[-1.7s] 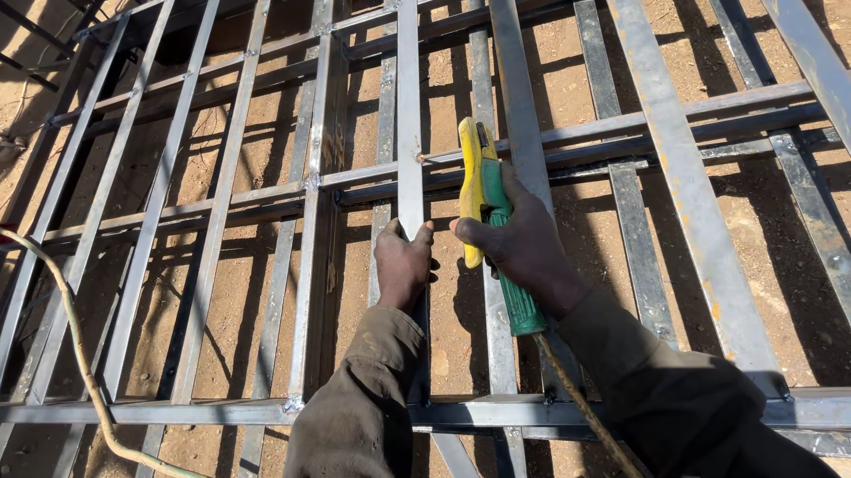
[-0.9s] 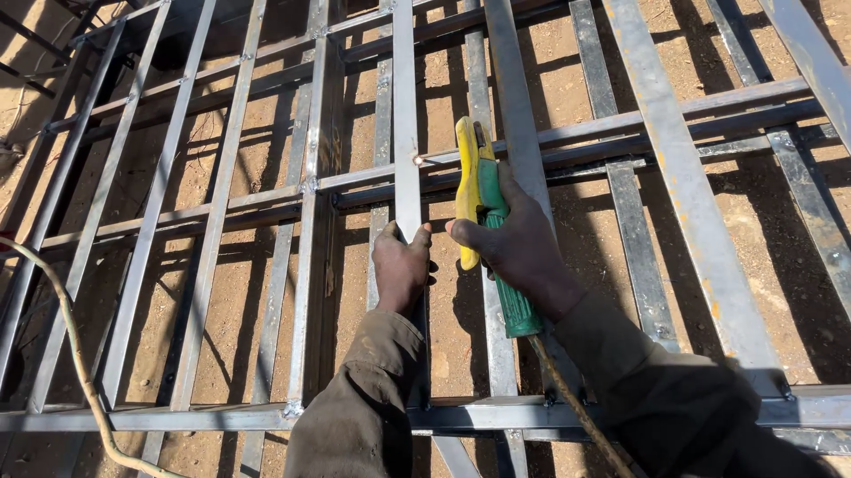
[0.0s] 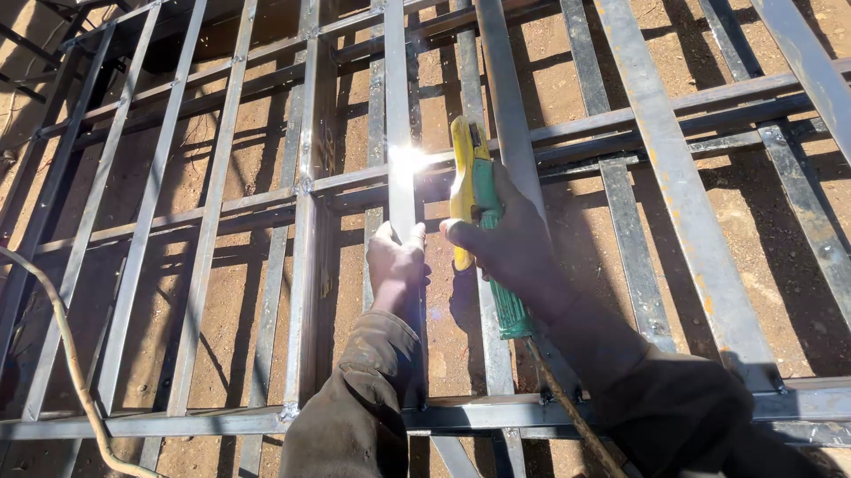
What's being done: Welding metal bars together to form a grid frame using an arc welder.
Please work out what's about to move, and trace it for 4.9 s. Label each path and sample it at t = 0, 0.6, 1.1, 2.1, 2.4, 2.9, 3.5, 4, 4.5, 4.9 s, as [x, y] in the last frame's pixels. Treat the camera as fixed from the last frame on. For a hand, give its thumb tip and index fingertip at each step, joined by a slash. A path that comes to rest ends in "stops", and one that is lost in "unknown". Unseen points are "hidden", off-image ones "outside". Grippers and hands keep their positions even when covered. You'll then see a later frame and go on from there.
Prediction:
yellow and green electrode holder: [484, 212] [499, 207] [484, 214] [519, 202] [668, 178] [675, 176] [634, 188] [632, 193] [649, 185] [637, 192]
left hand: [421, 224]/[411, 233] [427, 225]/[411, 244] [428, 224]/[415, 244] [429, 227]/[415, 245] [456, 218]/[412, 206] [544, 190]/[514, 192] [554, 187]/[525, 186] [556, 186]/[518, 179] [551, 187]/[517, 183] [556, 184]/[511, 176]
right hand: [441, 218]/[491, 161] [450, 211]/[500, 152] [446, 221]/[490, 165] [480, 201]/[527, 150] [628, 158]/[672, 117] [640, 162]/[670, 129] [607, 171]/[632, 145] [607, 172]/[629, 149] [621, 166]/[632, 137] [609, 175]/[632, 151]

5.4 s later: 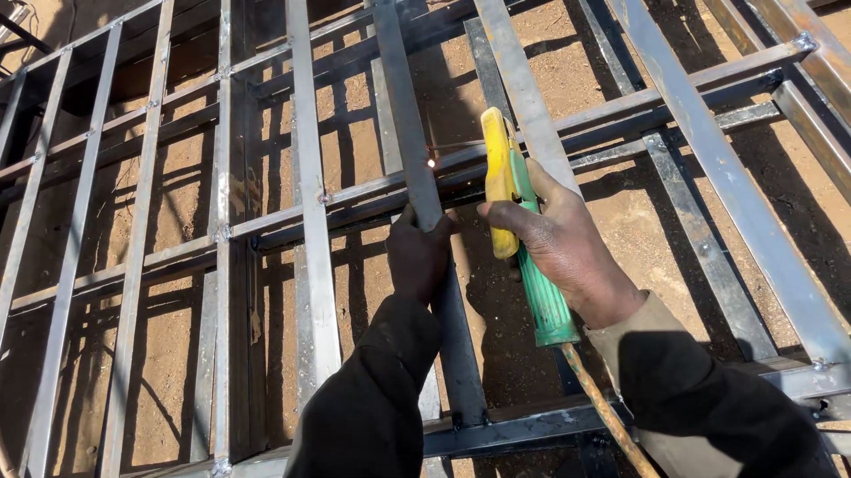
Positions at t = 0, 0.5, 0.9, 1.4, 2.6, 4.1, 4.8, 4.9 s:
yellow and green electrode holder: [519, 215] [514, 221] [410, 242] [388, 244] [389, 243] [836, 181] [680, 181] [678, 182]
left hand: [458, 209]/[422, 203] [448, 214]/[415, 208] [355, 274]/[334, 282] [344, 280]/[332, 287] [342, 282]/[332, 284] [482, 165]/[453, 172] [593, 215]/[550, 221] [593, 212]/[550, 221]
right hand: [485, 203]/[518, 163] [466, 213]/[512, 156] [358, 249]/[412, 183] [348, 257]/[389, 194] [354, 252]/[394, 192] [799, 159]/[787, 95] [646, 168]/[672, 131] [646, 170]/[668, 134]

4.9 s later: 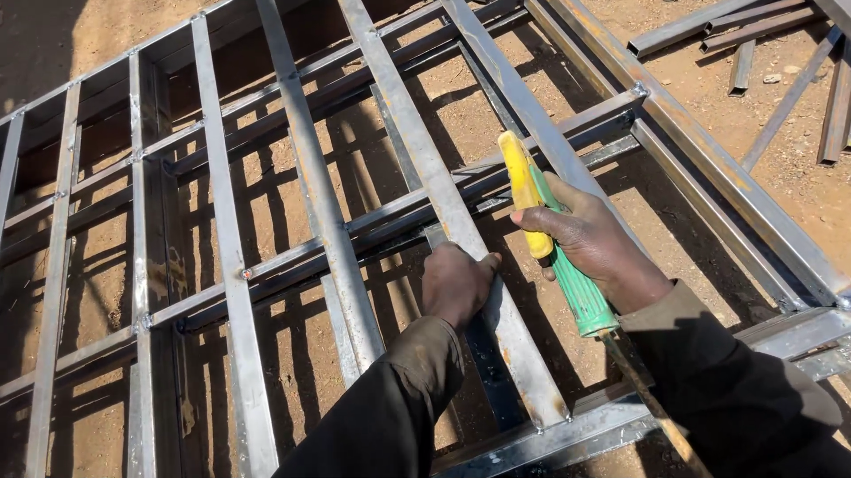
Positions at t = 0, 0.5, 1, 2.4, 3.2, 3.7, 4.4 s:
yellow and green electrode holder: [551, 223] [549, 225] [548, 226] [639, 198] [676, 173] [671, 179] [677, 176]
left hand: [494, 253]/[463, 263] [490, 256]/[460, 264] [490, 256]/[461, 263] [496, 255]/[461, 266] [660, 269]/[629, 219] stops
right hand: [517, 219]/[539, 181] [519, 221]/[530, 185] [515, 225]/[538, 186] [604, 187]/[605, 147] [651, 158]/[659, 124] [643, 162]/[645, 133] [648, 166]/[653, 126]

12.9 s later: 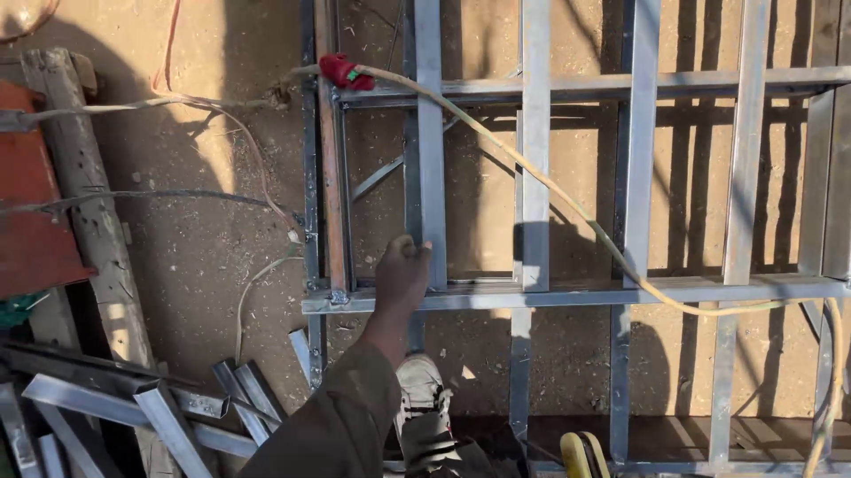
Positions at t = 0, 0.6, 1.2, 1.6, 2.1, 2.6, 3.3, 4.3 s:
yellow and green electrode holder: hidden [565, 427] [522, 417] [491, 386] [484, 388] [481, 387] [477, 382] [476, 380]
left hand: [426, 239]/[410, 237] [421, 156]/[445, 164] [421, 157]/[441, 183] [422, 160]/[443, 185] stops

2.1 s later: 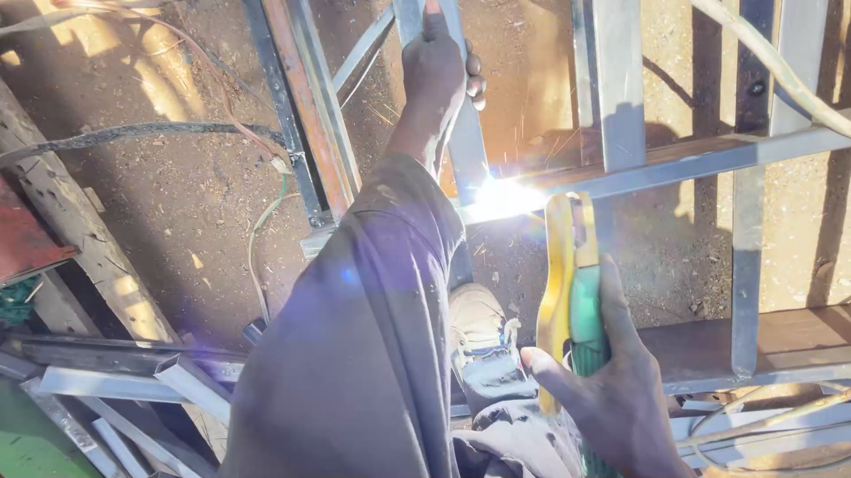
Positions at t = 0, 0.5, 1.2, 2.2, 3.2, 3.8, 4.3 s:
yellow and green electrode holder: [574, 332] [569, 330] [562, 324] [559, 321] [533, 322] stops
left hand: outside/[469, 50] [431, 2]/[476, 49] [430, 2]/[475, 46] [435, 8]/[466, 49] [434, 7]/[466, 43] [428, 8]/[473, 47] [437, 14]/[476, 48]
right hand: [531, 358]/[608, 253] [524, 359]/[606, 255] [519, 350]/[595, 245] [517, 347]/[588, 243] [497, 355]/[556, 248] stops

